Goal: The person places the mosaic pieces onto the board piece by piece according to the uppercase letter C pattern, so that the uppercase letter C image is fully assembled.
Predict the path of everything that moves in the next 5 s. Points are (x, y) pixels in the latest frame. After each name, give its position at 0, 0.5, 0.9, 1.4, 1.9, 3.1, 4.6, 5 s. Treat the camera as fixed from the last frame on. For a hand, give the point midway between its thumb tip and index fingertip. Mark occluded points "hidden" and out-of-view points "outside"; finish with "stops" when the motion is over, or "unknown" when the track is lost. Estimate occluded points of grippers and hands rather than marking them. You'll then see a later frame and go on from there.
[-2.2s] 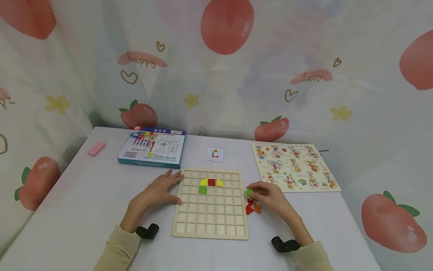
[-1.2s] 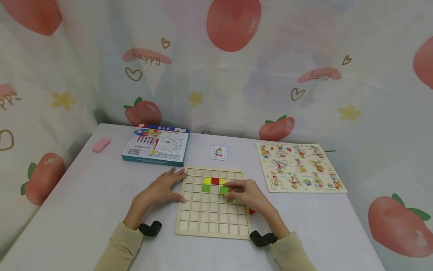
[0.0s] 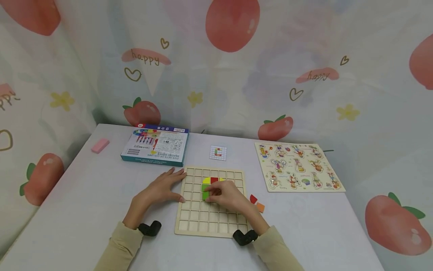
right hand: (212, 196) (211, 197) (211, 197) (216, 196) (229, 196) (259, 203) (259, 208) (259, 209)

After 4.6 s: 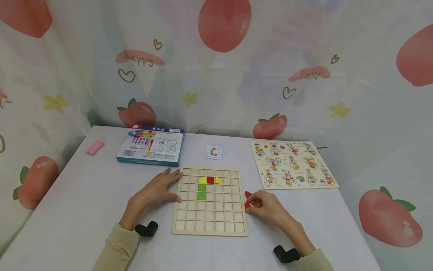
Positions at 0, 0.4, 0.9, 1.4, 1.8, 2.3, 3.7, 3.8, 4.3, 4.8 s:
red quarter-circle tile: (248, 205) (248, 205) (243, 201) (230, 198) (220, 199) (210, 201) (202, 204) stops
right hand: (255, 206) (255, 206) (249, 202) (238, 198) (229, 198) (219, 200) (211, 205) stops

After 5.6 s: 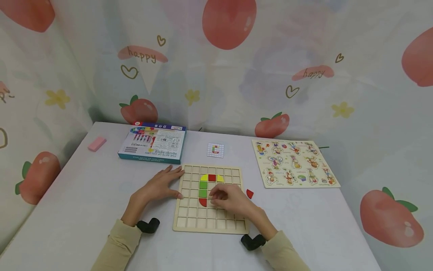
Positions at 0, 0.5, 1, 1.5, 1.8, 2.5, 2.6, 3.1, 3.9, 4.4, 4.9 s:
orange square tile: hidden hidden hidden (255, 212) (255, 212) (256, 210) (255, 210) (255, 209) (248, 205) (241, 202) (232, 201)
right hand: (218, 200) (228, 199) (243, 201) (254, 204) (260, 204) (262, 208) (261, 208) (260, 208) (255, 202) (249, 200) (241, 200)

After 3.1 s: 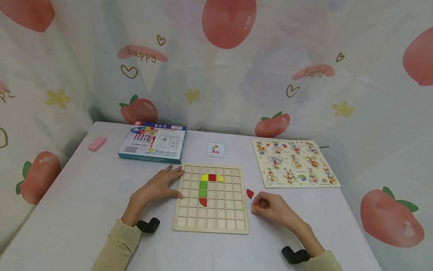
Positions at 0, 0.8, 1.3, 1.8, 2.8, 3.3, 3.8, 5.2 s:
orange square tile: (255, 209) (248, 205) (241, 202) (232, 201) (217, 201) (212, 202) stops
right hand: (260, 208) (255, 202) (249, 200) (241, 200) (225, 201) (220, 202) (221, 203) (235, 199)

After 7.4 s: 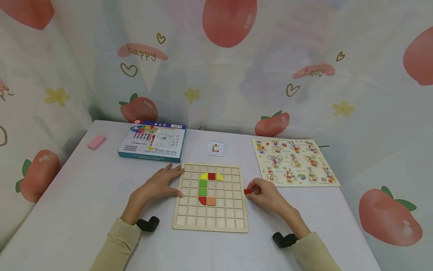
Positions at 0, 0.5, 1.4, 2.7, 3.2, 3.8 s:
red quarter-circle tile: (248, 191) (247, 190) (236, 195) (220, 201) stops
right hand: (255, 193) (255, 192) (245, 194) (226, 199) stops

